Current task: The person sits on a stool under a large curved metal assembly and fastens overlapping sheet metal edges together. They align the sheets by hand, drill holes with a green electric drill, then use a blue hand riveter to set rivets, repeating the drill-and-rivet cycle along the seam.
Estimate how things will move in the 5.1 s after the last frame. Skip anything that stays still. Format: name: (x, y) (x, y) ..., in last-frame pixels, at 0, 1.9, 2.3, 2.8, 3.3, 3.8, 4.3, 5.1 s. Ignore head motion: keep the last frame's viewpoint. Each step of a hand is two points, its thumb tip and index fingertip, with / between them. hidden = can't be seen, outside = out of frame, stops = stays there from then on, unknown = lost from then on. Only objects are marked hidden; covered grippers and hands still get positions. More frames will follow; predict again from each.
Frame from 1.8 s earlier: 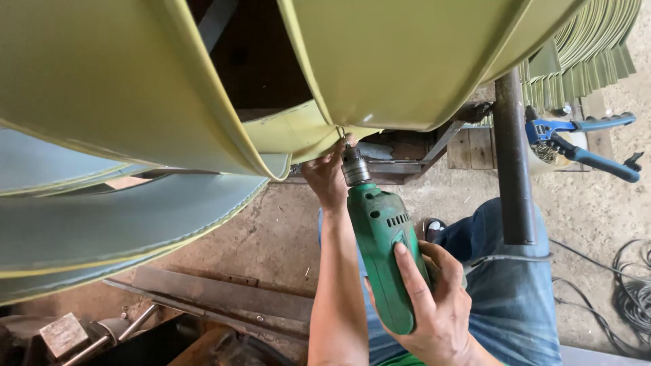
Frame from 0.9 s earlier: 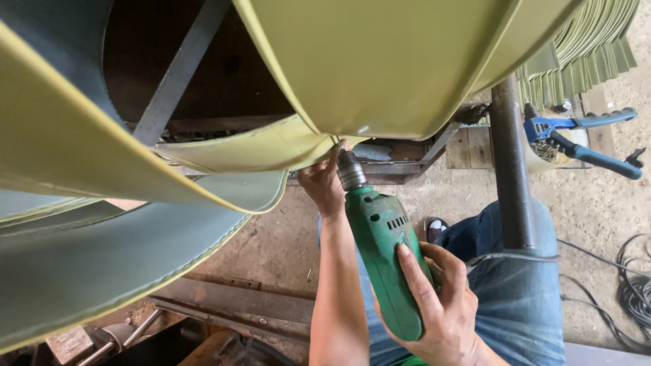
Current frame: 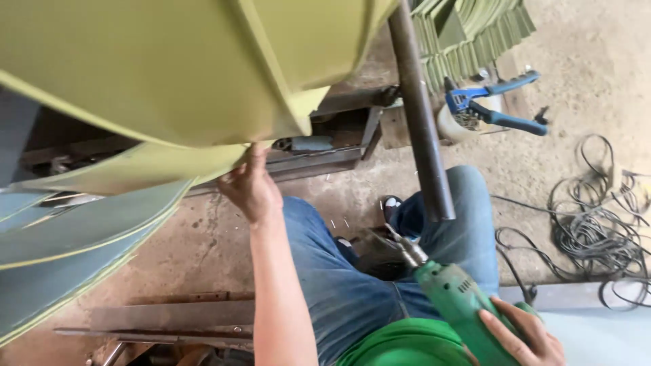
green electric drill: (463, 305) (439, 298) (439, 298) (439, 298) hidden hidden hidden hidden
blue hand riveter: (486, 105) hidden (253, 212) (239, 208) (236, 201) (237, 198) (237, 192) (248, 199)
large curved olive sheet metal assembly: (183, 107) (158, 115) (161, 103) (168, 110) (168, 111) (164, 107) (155, 95) (155, 95)
left hand: (257, 147)/(228, 137) (256, 149)/(238, 140) (262, 152)/(251, 144) (260, 152)/(239, 139) (263, 155)/(244, 140) (261, 159)/(243, 142) (257, 196)/(253, 174) (280, 202)/(269, 178)

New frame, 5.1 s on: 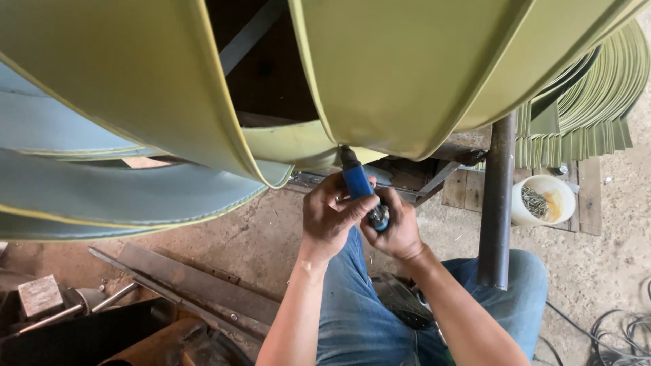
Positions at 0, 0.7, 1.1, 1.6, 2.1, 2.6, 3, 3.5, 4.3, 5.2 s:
blue hand riveter: (360, 187) (361, 186) (352, 192) (347, 192) (352, 189) (350, 197) (333, 204) (335, 208) (399, 237) (389, 245)
left hand: (371, 202)/(363, 178) (371, 196)/(363, 173) (355, 196)/(351, 173) (393, 200)/(362, 191) (383, 200)/(364, 189) (355, 203)/(352, 186) (376, 206)/(348, 186) (378, 195)/(354, 199) (403, 258)/(374, 247) (390, 260)/(367, 248)
right hand: (363, 218)/(373, 193) (365, 222)/(375, 196) (359, 243)/(387, 189) (349, 230)/(353, 199) (356, 221)/(367, 187) (353, 253)/(371, 189) (342, 259)/(359, 195) (344, 254)/(360, 202) (402, 286)/(402, 267) (532, 194)/(529, 194)

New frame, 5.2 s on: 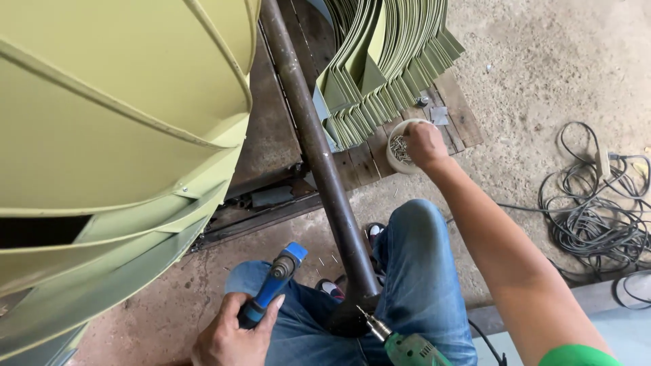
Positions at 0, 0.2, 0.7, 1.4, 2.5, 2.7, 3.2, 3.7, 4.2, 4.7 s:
blue hand riveter: (273, 285) (274, 281) (242, 309) (238, 308) (246, 303) (258, 278) (257, 287) (258, 289) (256, 297) (250, 299)
small silver rivet: hidden (414, 130) (308, 269) (307, 255) hidden hidden (247, 299) (236, 304) (243, 299) (249, 274)
left hand: (279, 299)/(251, 302) (281, 297)/(253, 301) (291, 325)/(272, 309) (281, 331)/(271, 313) (277, 339)/(258, 324) (277, 330)/(258, 322) (264, 311)/(238, 316) (261, 319)/(237, 318) (265, 324)/(237, 319) (248, 332)/(229, 325)
right hand: (409, 135)/(408, 136) (419, 122)/(419, 123) (331, 248)/(327, 246) (325, 242)/(324, 238) (280, 297)/(266, 282) (295, 282)/(287, 268) (285, 275)/(279, 272) (269, 282)/(269, 282) (268, 286)/(267, 282) (267, 285)/(270, 287)

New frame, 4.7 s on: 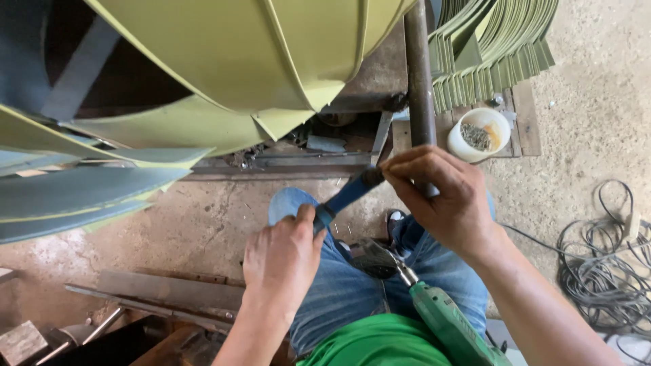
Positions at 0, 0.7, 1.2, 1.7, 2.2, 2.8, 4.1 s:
blue hand riveter: (344, 199) (362, 200) (421, 161) (513, 168) (491, 137) (504, 129) (504, 129)
large curved olive sheet metal assembly: (183, 81) (183, 81) (183, 81) (183, 81) (183, 81) (169, 20) (213, 35)
small silver rivet: (374, 166) (365, 156) (383, 97) (517, 101) (435, 137) (453, 123) (453, 123)
left hand: (320, 233)/(304, 221) (353, 246)/(320, 229) (418, 215)/(397, 200) (525, 246)/(495, 193) (293, 255)/(280, 247) (147, 152)/(158, 140) (294, 179)/(299, 171)
right hand: (390, 177)/(398, 176) (355, 231)/(336, 214) (434, 174)/(427, 160) (492, 158)/(498, 150) (477, 146)/(481, 119) (340, 144)/(370, 77) (309, 143)/(298, 128)

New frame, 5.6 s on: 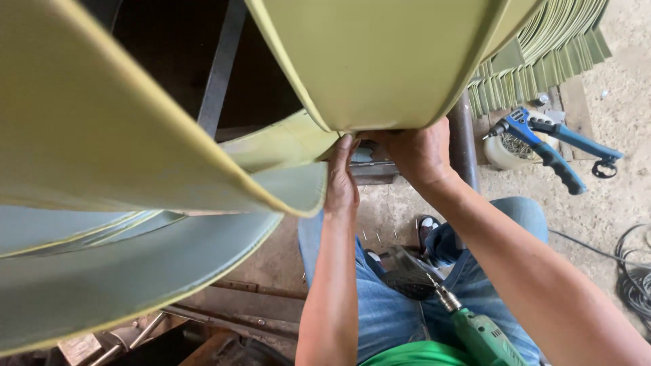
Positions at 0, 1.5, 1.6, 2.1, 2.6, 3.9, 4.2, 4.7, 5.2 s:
green electric drill: (484, 339) (484, 339) (484, 339) (484, 339) (484, 339) (472, 299) (417, 256) (411, 246) (398, 250)
large curved olive sheet metal assembly: (244, 122) (246, 130) (247, 130) (247, 130) (247, 126) (232, 85) (227, 100) (243, 114) (246, 113)
left hand: (343, 142)/(315, 124) (334, 149)/(316, 130) (333, 149)/(315, 130) (331, 156)/(313, 131) (354, 139)/(338, 131) (350, 138)/(337, 131) (349, 139)/(339, 137) (349, 141)/(340, 137) (345, 144)/(335, 138)
right hand: (361, 125)/(370, 122) (357, 139)/(372, 119) (355, 139)/(370, 118) (353, 137)/(376, 113) (385, 140)/(404, 112) (491, 341)/(517, 290) (415, 294)/(449, 245) (406, 285)/(443, 237) (392, 282)/(425, 239)

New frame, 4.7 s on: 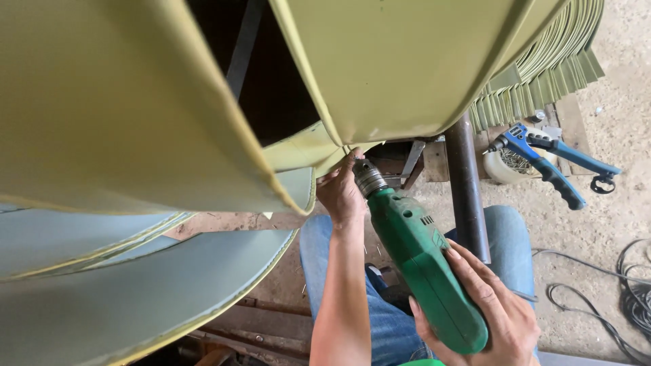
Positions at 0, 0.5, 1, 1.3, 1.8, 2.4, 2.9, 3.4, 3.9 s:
green electric drill: (422, 259) (409, 263) (414, 261) (419, 261) (407, 242) (492, 353) outside outside (508, 361)
large curved olive sheet metal assembly: (249, 127) (251, 127) (253, 126) (256, 125) (255, 124) (244, 128) (266, 106) (290, 98) (295, 112)
left hand: (355, 154)/(346, 150) (351, 156)/(341, 151) (354, 157)/(348, 156) (353, 159)/(348, 157) (351, 160)/(348, 158) (354, 144)/(337, 136) (344, 163)/(330, 154) (341, 163)/(324, 149) (346, 160)/(326, 146)
right hand: (418, 299)/(455, 250) (404, 295)/(438, 252) (410, 293)/(439, 251) (412, 293)/(442, 247) (401, 278)/(431, 230) outside/(529, 355) outside (623, 354)/(539, 327) outside/(515, 330)

